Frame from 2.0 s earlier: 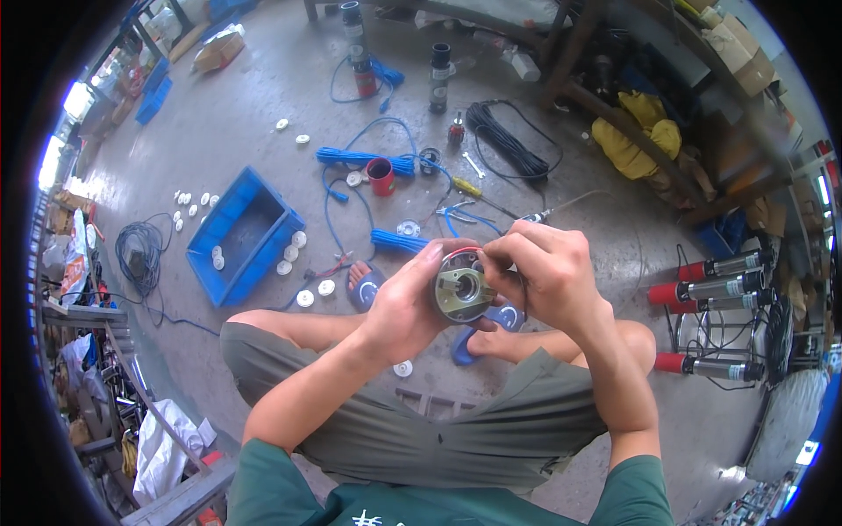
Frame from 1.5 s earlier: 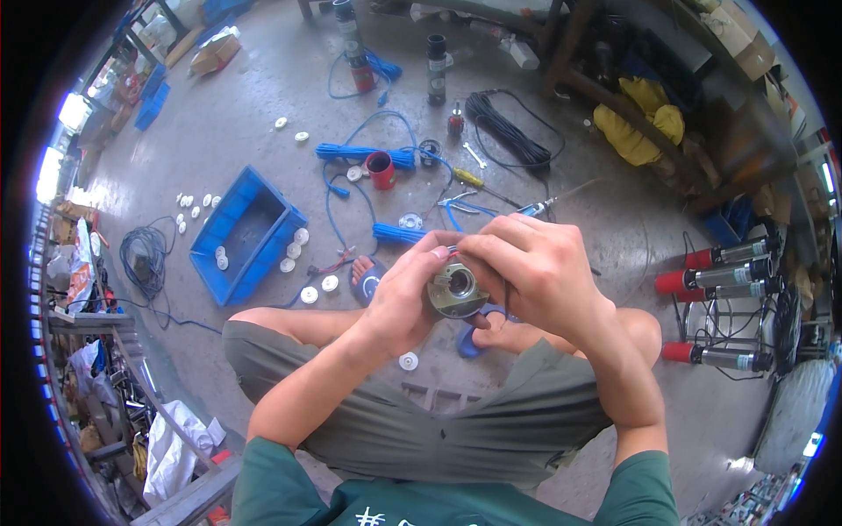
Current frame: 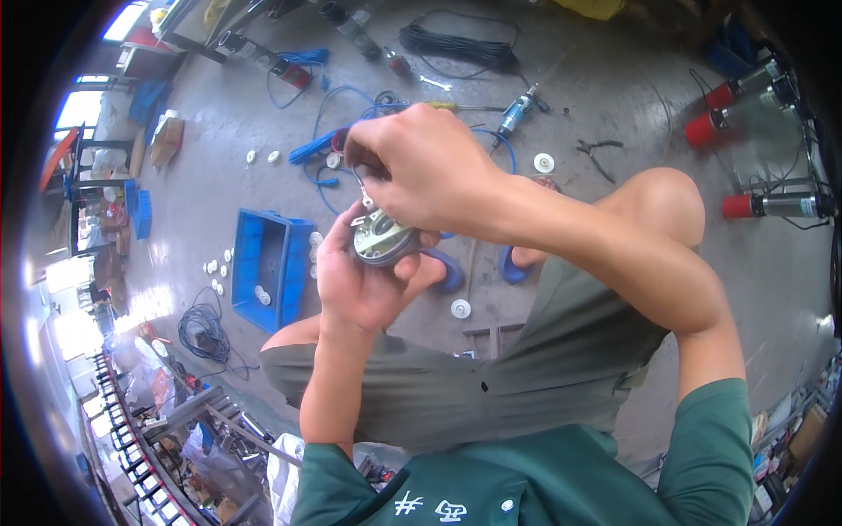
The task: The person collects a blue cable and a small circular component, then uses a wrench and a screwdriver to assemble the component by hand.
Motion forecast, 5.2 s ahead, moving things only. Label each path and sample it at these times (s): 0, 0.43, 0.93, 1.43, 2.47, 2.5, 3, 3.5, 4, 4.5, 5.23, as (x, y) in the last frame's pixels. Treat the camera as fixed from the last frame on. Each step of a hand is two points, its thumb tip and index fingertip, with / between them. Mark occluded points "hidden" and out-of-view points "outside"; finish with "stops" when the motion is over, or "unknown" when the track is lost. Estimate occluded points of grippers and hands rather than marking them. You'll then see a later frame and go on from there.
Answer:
round metal motor end cap with wires: (385, 234) (388, 222) (392, 228) (392, 232) (395, 236) (396, 235) (407, 239) (406, 243) (400, 241) (349, 215) (313, 227)
left hand: (357, 205)/(400, 189) (345, 216)/(366, 173) (335, 203)/(375, 171) (343, 206)/(367, 169) (355, 200)/(389, 172) (356, 200)/(389, 172) (368, 201)/(398, 170) (362, 204)/(407, 185) (364, 209)/(396, 175) (319, 211)/(325, 181) (317, 208)/(291, 193)
right hand: (379, 177)/(367, 163) (365, 164)/(366, 146) (365, 187)/(363, 173) (366, 172)/(371, 163) (386, 188)/(378, 175) (387, 189)/(379, 176) (410, 199)/(398, 181) (409, 211)/(386, 202) (386, 207)/(351, 175) (389, 247)/(379, 226) (361, 258)/(351, 243)

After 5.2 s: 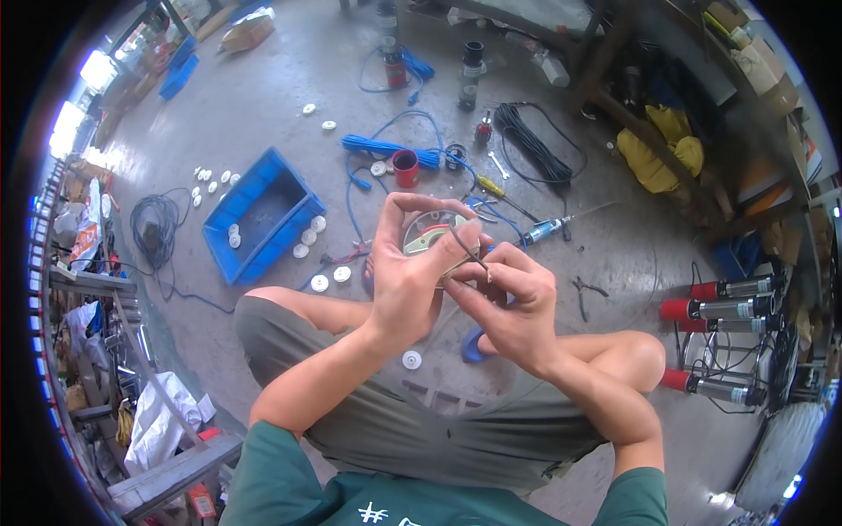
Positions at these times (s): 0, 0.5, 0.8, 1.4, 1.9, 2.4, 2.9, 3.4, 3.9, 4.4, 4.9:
round metal motor end cap with wires: (437, 241) (440, 245) (437, 244) (432, 253) (449, 265) (485, 299) (489, 290) (494, 302) (494, 291) (481, 280) (478, 274)
left hand: (463, 234)/(439, 202) (432, 212)/(430, 202) (433, 219)/(432, 209) (426, 218)/(428, 206) (463, 235)/(464, 222) (465, 250)/(510, 246) (474, 246)/(506, 234) (476, 250)/(501, 297) (460, 237)/(498, 263) (460, 238)/(497, 235) (459, 235)/(492, 231)
right hand: (453, 288)/(456, 273) (464, 271)/(464, 263) (467, 268)/(465, 265) (462, 268)/(494, 270) (496, 248)/(499, 233) (491, 273)/(485, 253) (501, 247)/(505, 233) (504, 243)/(512, 238) (508, 238)/(515, 229) (509, 252)/(516, 245) (506, 255)/(515, 251)

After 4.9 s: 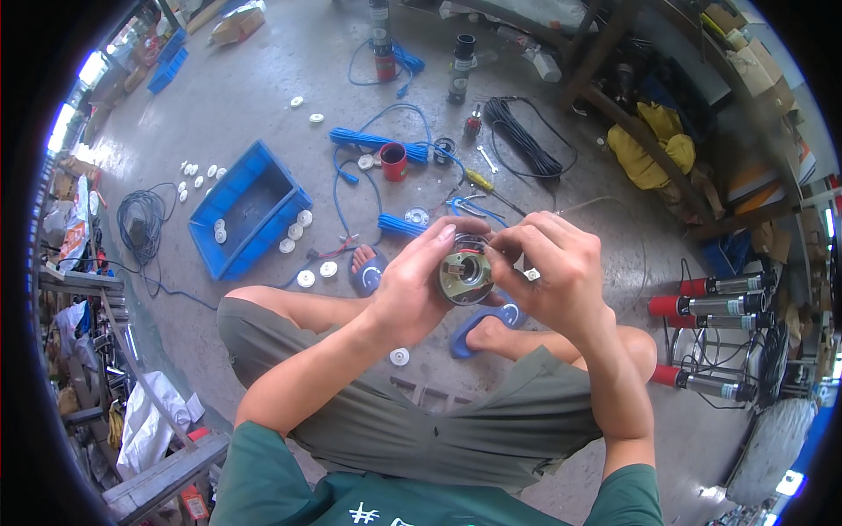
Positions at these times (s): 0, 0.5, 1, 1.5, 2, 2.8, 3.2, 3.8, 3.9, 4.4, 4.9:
round metal motor end cap with wires: (467, 271) (471, 287) (472, 289) (473, 290) (473, 294) (466, 282) (474, 284) (470, 281) (471, 282) (469, 287) (472, 279)
left hand: (447, 230)/(482, 226) (456, 242)/(485, 240) (460, 241)/(487, 241) (462, 241)/(493, 247) (456, 236)/(492, 246) (444, 235)/(480, 235) (447, 234)/(489, 226) (436, 229)/(483, 226) (438, 229)/(485, 228) (444, 237)/(487, 239) (444, 233)/(475, 225)
right hand: (497, 251)/(506, 247) (500, 258)/(493, 242) (503, 256)/(506, 242) (500, 262)/(500, 248) (487, 269)/(484, 254) (484, 236)/(490, 232) (491, 228)/(496, 229) (482, 232)/(487, 225) (482, 233)/(485, 224) (477, 236)/(479, 228) (499, 224)/(500, 220)

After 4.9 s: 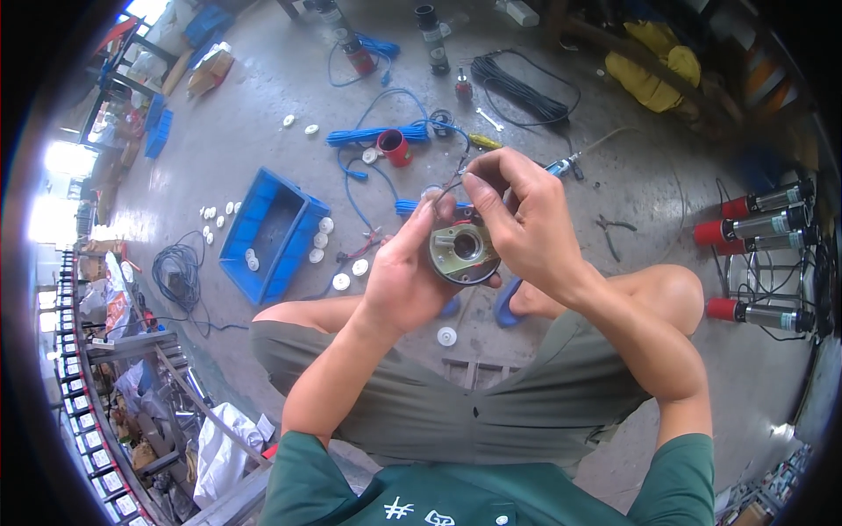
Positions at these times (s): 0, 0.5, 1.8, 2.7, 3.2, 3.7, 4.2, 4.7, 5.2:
round metal motor end cap with wires: (464, 249) (468, 252) (461, 243) (473, 264) (471, 266) (467, 266) (459, 241) (436, 233) (419, 248)
left hand: (424, 209)/(454, 191) (429, 212)/(454, 195) (425, 205)/(461, 192) (456, 224)/(480, 216) (454, 228)/(479, 223) (442, 223)/(482, 231) (444, 198)/(488, 210) (394, 192)/(450, 185) (353, 246)/(424, 194)
right hand: (474, 183)/(478, 178) (466, 185)/(473, 179) (474, 203)/(484, 195) (497, 225)/(502, 220) (501, 237)/(503, 230) (496, 236)/(503, 232) (475, 190)/(481, 184) (469, 215)/(483, 206) (471, 256)/(470, 246)

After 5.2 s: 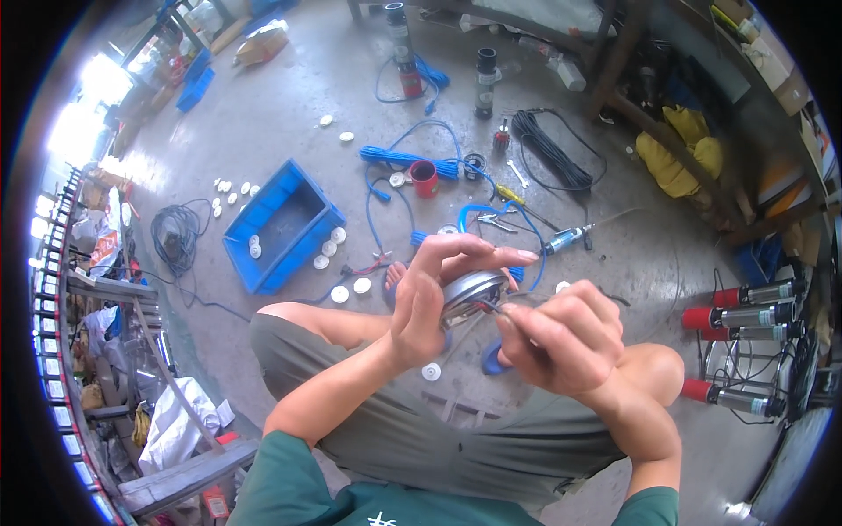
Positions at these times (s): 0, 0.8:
left hand: (415, 281)/(482, 247) (432, 246)/(479, 233)
right hand: (510, 312)/(517, 306) (493, 303)/(495, 293)

